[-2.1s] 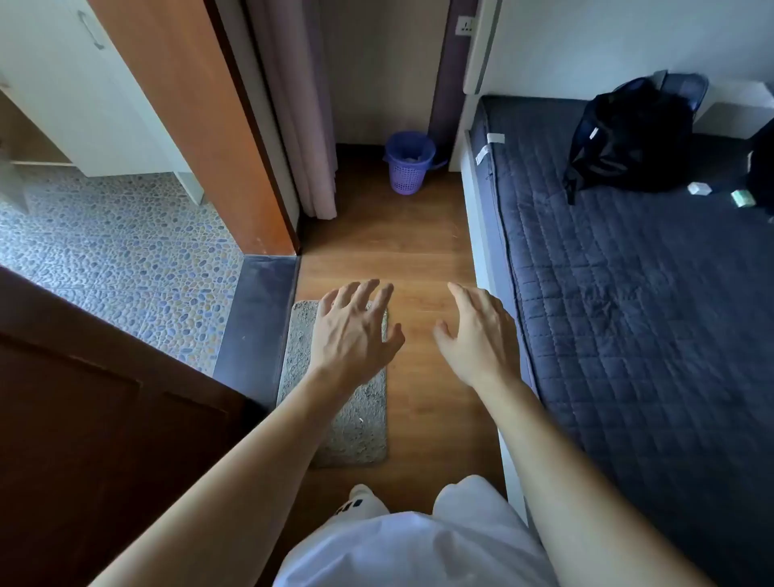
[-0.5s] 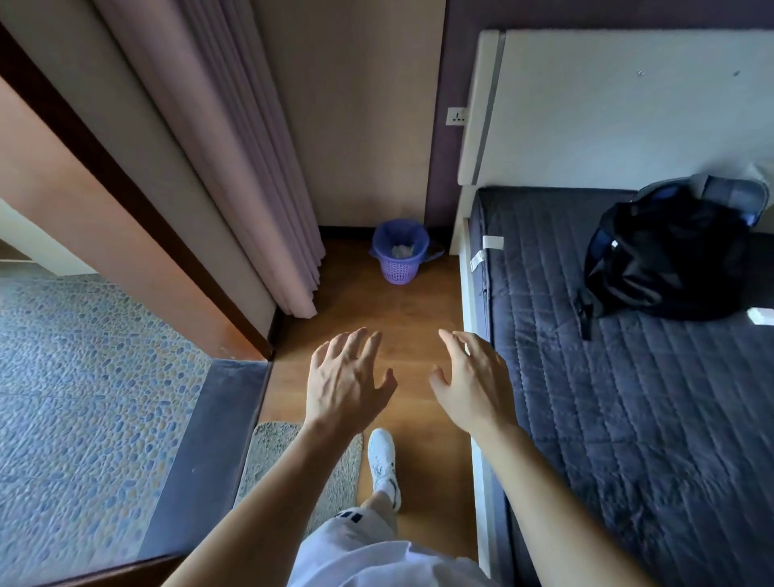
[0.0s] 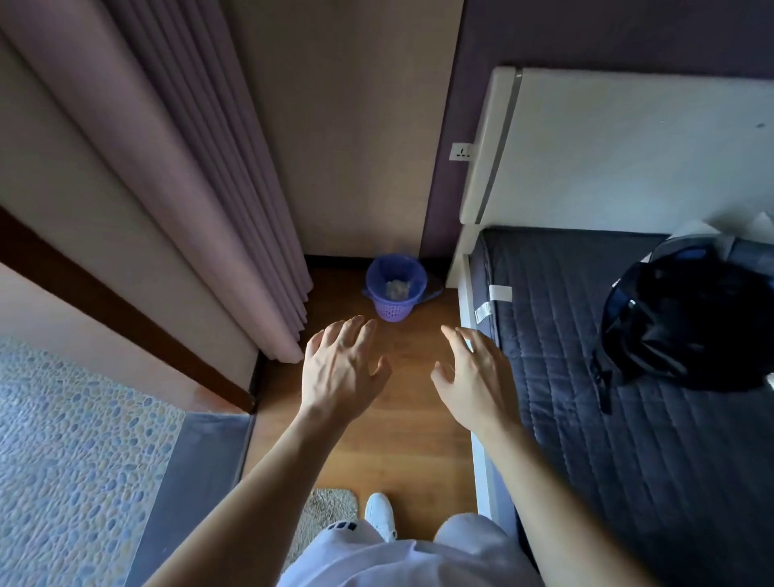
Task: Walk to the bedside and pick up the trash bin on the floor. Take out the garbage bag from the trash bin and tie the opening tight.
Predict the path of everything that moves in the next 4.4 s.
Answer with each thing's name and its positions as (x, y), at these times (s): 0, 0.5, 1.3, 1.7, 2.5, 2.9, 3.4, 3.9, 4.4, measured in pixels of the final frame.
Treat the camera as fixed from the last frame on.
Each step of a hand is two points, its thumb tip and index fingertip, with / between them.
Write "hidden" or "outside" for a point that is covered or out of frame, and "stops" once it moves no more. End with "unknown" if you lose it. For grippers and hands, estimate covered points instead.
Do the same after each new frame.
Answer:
left hand: (384, 361)/(369, 328) (391, 265)/(378, 245) (402, 181)/(390, 182) (383, 191)/(373, 191) unknown
right hand: (440, 370)/(447, 336) (436, 274)/(441, 252) (440, 198)/(447, 177) (433, 207)/(438, 188) unknown

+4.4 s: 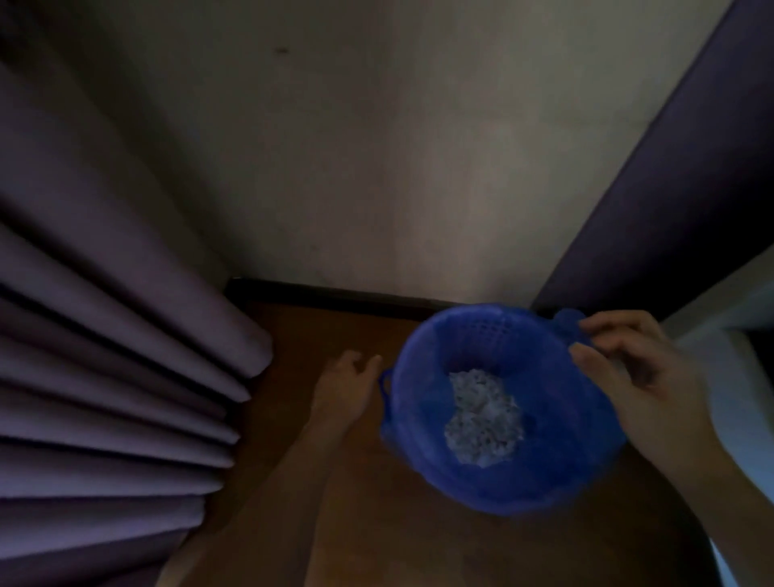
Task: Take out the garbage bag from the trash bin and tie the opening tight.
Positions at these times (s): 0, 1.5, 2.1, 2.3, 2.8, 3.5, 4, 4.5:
blue plastic garbage bag: (498, 411) (481, 421) (495, 425) (501, 429) (496, 415) (492, 416) (513, 393) (489, 397)
left hand: (377, 359)/(365, 366) (442, 339)/(436, 344) (415, 328)/(401, 352) (453, 319)/(455, 333) (474, 310)/(471, 324) (495, 396)/(512, 358) (444, 295)/(475, 323) (436, 295)/(447, 328)
right hand: (585, 348)/(587, 363) (600, 377)/(585, 389) (635, 334)/(621, 379) (591, 311)/(587, 347) (569, 335)/(549, 307) (515, 311)/(497, 327) (660, 357)/(676, 299) (549, 312)/(531, 352)

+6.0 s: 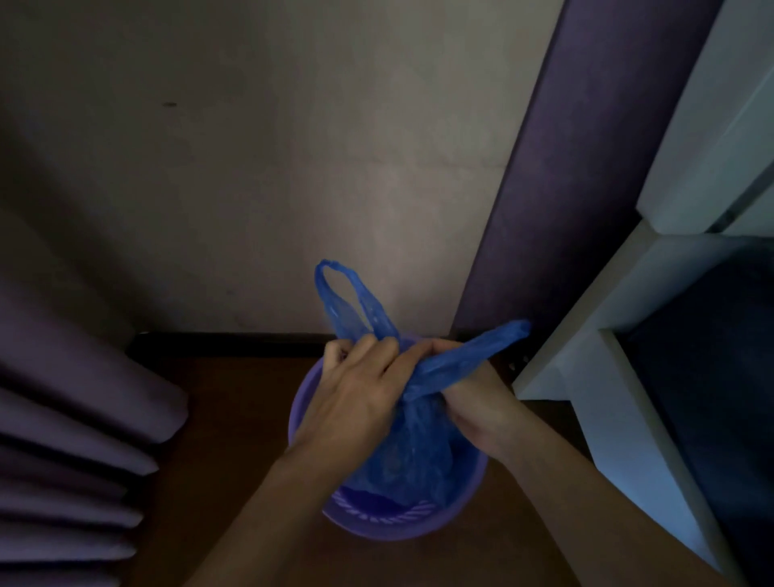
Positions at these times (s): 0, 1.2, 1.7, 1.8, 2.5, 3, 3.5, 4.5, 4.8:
blue plastic garbage bag: (405, 436) (405, 434) (407, 439) (405, 443) (390, 434) (387, 437) (380, 439) (388, 432) (392, 433)
left hand: (397, 387)/(418, 340) (379, 389)/(381, 379) (406, 391)/(417, 343) (399, 390)/(413, 364) (397, 381)/(398, 388) (395, 371)/(411, 377) (393, 368)/(404, 379) (346, 368)/(340, 390) (343, 369)/(347, 376)
right hand: (401, 387)/(397, 365) (404, 363)/(404, 377) (413, 356)/(411, 353) (404, 375)/(397, 370) (413, 372)/(404, 365) (393, 395)/(398, 363) (392, 402)/(424, 406) (475, 336)/(500, 360) (475, 331)/(490, 357)

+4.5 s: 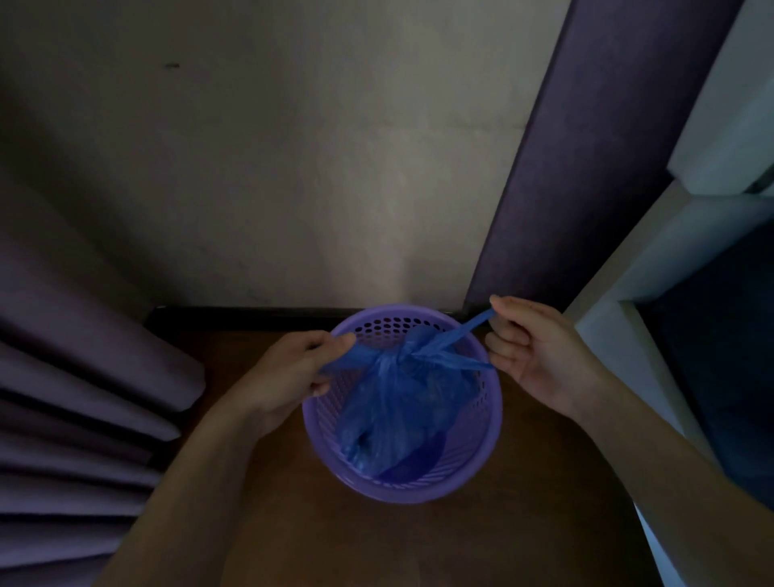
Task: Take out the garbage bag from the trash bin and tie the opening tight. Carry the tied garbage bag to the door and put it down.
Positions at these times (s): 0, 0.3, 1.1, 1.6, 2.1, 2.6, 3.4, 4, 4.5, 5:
blue plastic garbage bag: (399, 399) (403, 401) (389, 390) (401, 399) (403, 382) hidden hidden hidden hidden hidden
left hand: (357, 337)/(352, 359) (354, 338)/(358, 345) (285, 315)/(306, 320) (332, 305)/(345, 315) (358, 284)/(353, 316) unknown
right hand: (489, 304)/(515, 328) (488, 299)/(504, 325) (521, 311)/(553, 330) (512, 285)/(500, 291) (469, 266)/(468, 291) unknown

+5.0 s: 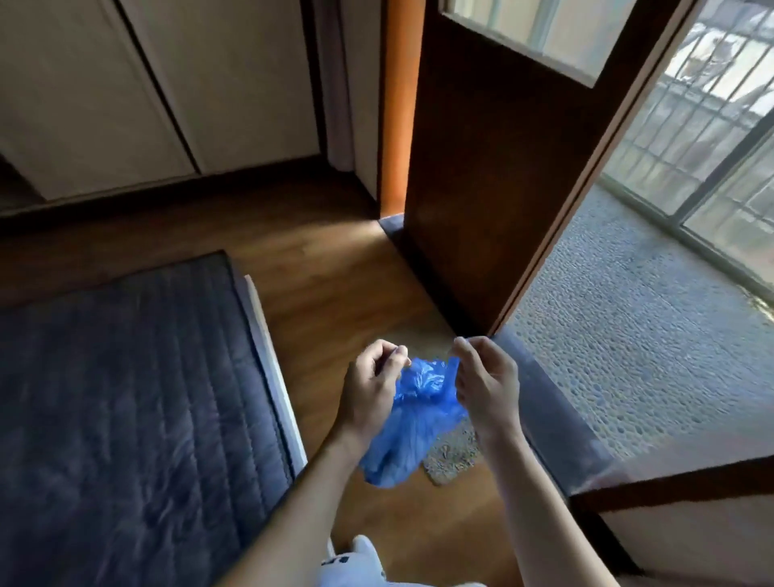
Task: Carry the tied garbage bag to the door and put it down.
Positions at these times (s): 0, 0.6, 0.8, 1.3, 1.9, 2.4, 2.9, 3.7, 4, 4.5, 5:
blue plastic garbage bag: (411, 418) (272, 364) (281, 306) (315, 189) (271, 147) (230, 96) (226, 78) (139, 82) (49, 88) outside outside
left hand: (401, 350)/(403, 370) (231, 301)/(242, 316) (245, 259)/(255, 273) (283, 168)/(288, 180) (246, 122)/(251, 129) (209, 83)/(215, 89) (192, 70)/(198, 70) (101, 78)/(105, 75) (21, 88)/(33, 94) outside outside
right hand: (457, 341)/(456, 368) (294, 278)/(303, 297) (292, 233)/(304, 253) (314, 148)/(322, 164) (273, 114)/(280, 125) (241, 74)/(251, 90) (219, 45)/(226, 59) (115, 59)/(124, 65) (30, 67)/(41, 74) outside outside

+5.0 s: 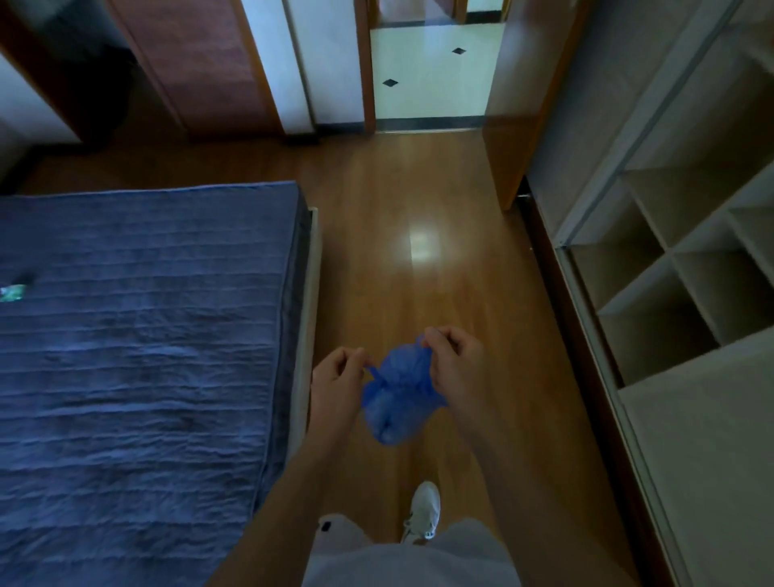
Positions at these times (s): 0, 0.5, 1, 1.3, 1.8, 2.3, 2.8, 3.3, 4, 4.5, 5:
blue plastic garbage bag: (400, 392) (380, 309) (338, 169) (332, 147) (363, 88) (362, 45) (331, 21) outside outside outside (314, 7)
left hand: (360, 355)/(371, 375) (348, 255)/(355, 273) (316, 155)/(322, 167) (312, 126)/(318, 136) (339, 67)/(345, 73) (337, 29)/(345, 33) (311, 7)/(317, 10) outside outside outside (303, 6)/(304, 7)
right hand: (428, 331)/(423, 352) (411, 242)/(411, 261) (360, 136)/(357, 146) (360, 115)/(357, 126) (378, 55)/(377, 57) (379, 22)/(377, 29) outside/(342, 6) outside outside outside (326, 0)/(325, 4)

